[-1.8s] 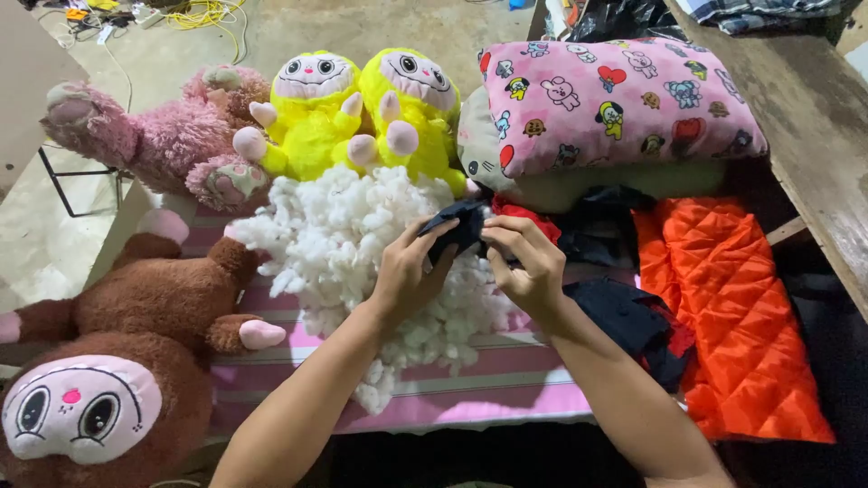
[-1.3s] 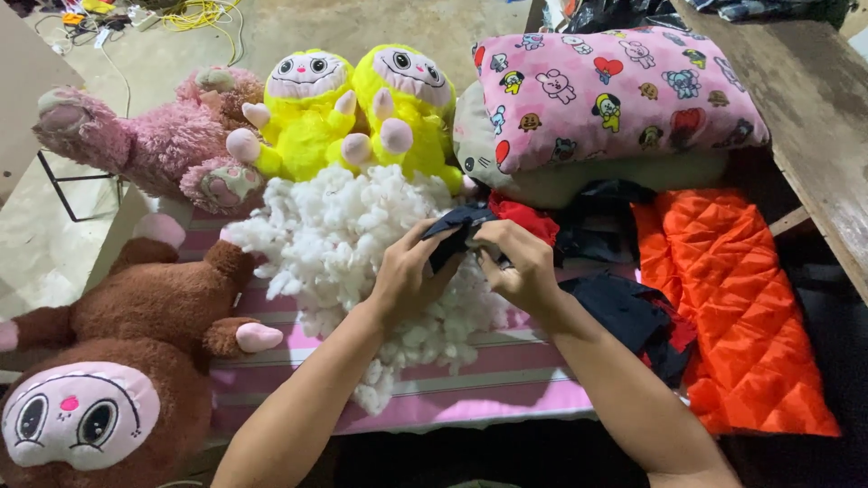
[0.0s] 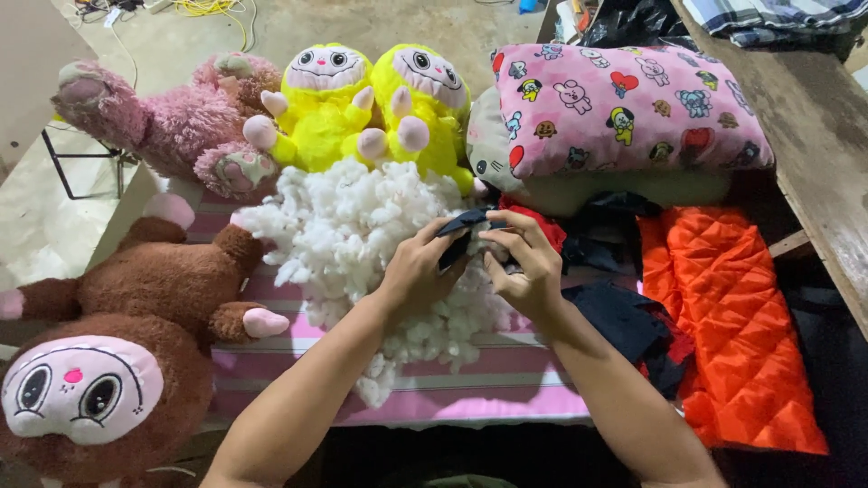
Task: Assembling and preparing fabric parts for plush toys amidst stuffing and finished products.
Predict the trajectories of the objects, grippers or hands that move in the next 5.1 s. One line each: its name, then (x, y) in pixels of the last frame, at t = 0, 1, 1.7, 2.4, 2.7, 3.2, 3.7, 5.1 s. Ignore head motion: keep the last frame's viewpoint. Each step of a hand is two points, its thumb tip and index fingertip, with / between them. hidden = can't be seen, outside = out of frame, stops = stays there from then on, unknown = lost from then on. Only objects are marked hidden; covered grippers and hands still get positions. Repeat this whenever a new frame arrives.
left hand: (467, 254)/(469, 233) (472, 255)/(471, 233) (468, 245)/(471, 237) (468, 250)/(473, 245) (473, 252)/(476, 239) (471, 256)/(483, 235) (474, 255)/(482, 232) (463, 257)/(484, 212)
right hand: (488, 246)/(482, 236) (485, 242)/(483, 246) (479, 246)/(476, 243) (473, 249)/(475, 251) (484, 238)/(480, 238) (481, 239)/(484, 235) (484, 235)/(483, 231) (475, 252)/(482, 254)

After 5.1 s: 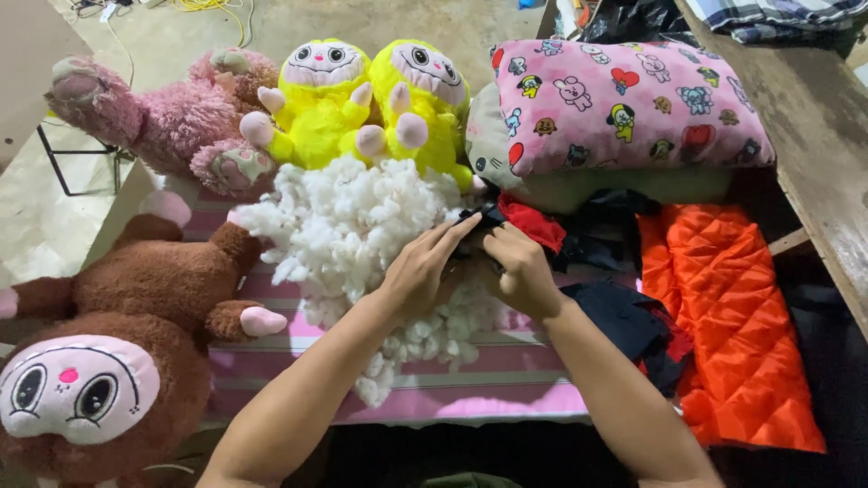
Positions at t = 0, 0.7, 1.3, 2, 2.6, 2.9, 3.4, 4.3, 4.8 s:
left hand: (462, 256)/(482, 210) (464, 256)/(479, 211) (465, 254)/(476, 227) (453, 251)/(475, 232) (447, 235)/(469, 229) (450, 242)/(470, 228) (451, 256)/(477, 221) (438, 277)/(484, 212) (448, 272)/(484, 216)
right hand: (474, 251)/(481, 253) (477, 257)/(481, 256) (477, 244)/(475, 255) (473, 249)/(473, 249) (483, 247)/(472, 242) (475, 245)/(468, 244) (464, 257)/(469, 257) (460, 262)/(461, 252) (470, 265)/(467, 245)

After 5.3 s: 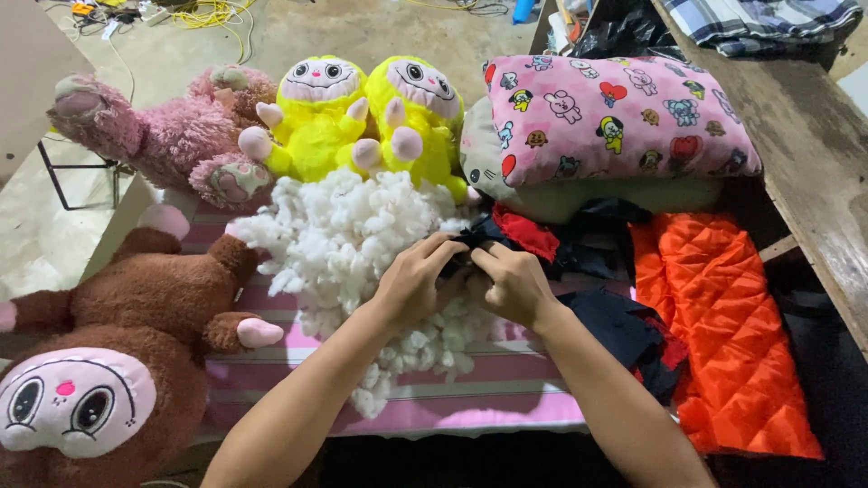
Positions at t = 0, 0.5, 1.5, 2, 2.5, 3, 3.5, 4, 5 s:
dark navy fabric piece: (471, 241) (468, 243) (468, 244) (470, 244) (471, 242) (471, 242) (465, 235) stops
left hand: (464, 268)/(465, 251) (462, 260)/(458, 257) (457, 269)/(454, 264) (463, 267)/(457, 266) (465, 267)/(458, 263) (460, 259)/(461, 258) (460, 251)/(463, 241) (441, 234)/(444, 233) (442, 240)/(444, 238)
right hand: (475, 270)/(473, 266) (475, 264)/(468, 258) (476, 268)/(471, 260) (478, 275)/(475, 270) (491, 276)/(487, 276) (475, 274)/(482, 276) (470, 251)/(467, 254) (465, 280)/(469, 268) (442, 314)/(439, 316)

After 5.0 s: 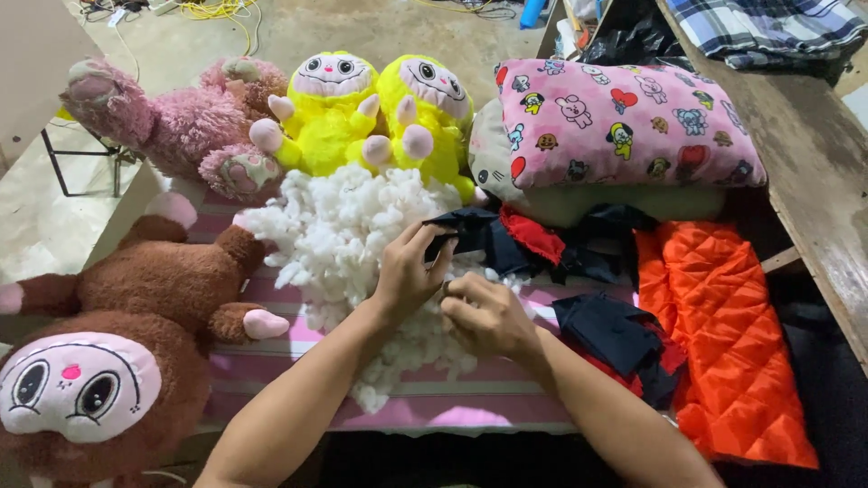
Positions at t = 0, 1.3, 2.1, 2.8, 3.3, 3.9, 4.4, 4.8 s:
left hand: (450, 238)/(452, 236) (470, 254)/(472, 245) stops
right hand: (447, 312)/(443, 313) (493, 255)/(479, 247) (485, 255)/(476, 249) (487, 266)/(480, 254) (485, 252)/(480, 245) (484, 260)/(479, 245) (491, 263)/(485, 253) (486, 262)/(478, 248)

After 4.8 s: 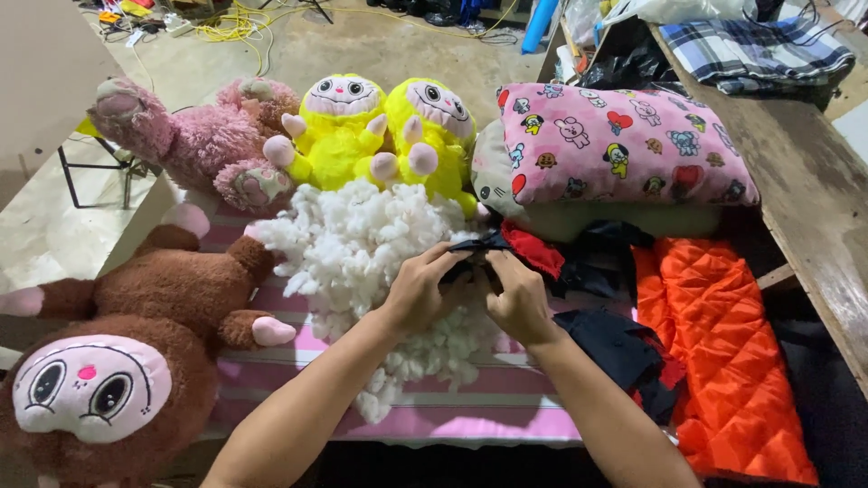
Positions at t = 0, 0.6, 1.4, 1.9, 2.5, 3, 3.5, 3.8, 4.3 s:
right hand: (487, 273)/(479, 260) (475, 283)/(478, 274) (472, 277)/(475, 278) (473, 279)/(469, 272) (473, 281)/(474, 274) (472, 279)/(474, 273) (467, 274)/(471, 270) stops

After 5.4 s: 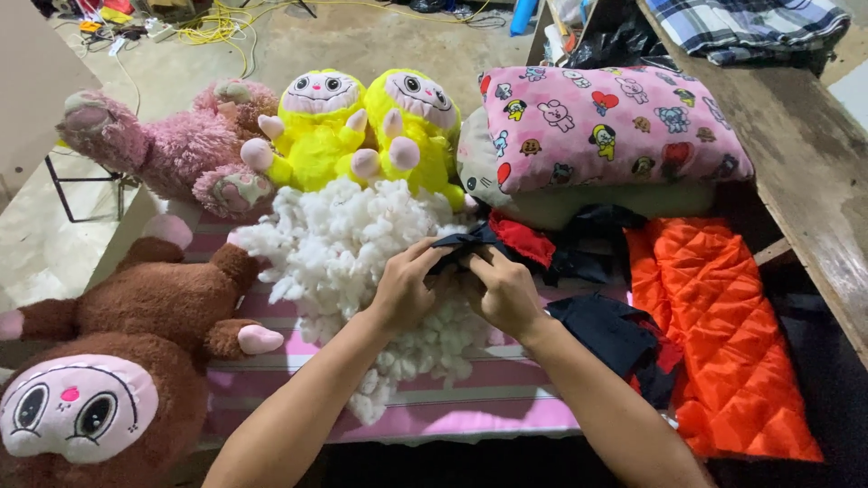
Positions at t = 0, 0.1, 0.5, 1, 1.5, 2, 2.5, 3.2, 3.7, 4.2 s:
left hand: (453, 260)/(454, 250) (460, 261)/(458, 253) (454, 255)/(458, 248) (437, 244)/(440, 244) (434, 243)/(439, 241) (441, 246)/(444, 243) (446, 249)/(448, 247) (455, 260)/(450, 253) stops
right hand: (462, 271)/(464, 270) (464, 274)/(463, 271) (469, 264)/(470, 245) (451, 268)/(445, 256) (460, 269)/(460, 271) (480, 258)/(474, 256) (471, 264)/(471, 258) (474, 261)/(462, 252) (476, 260)/(473, 258) (466, 267)/(465, 263)

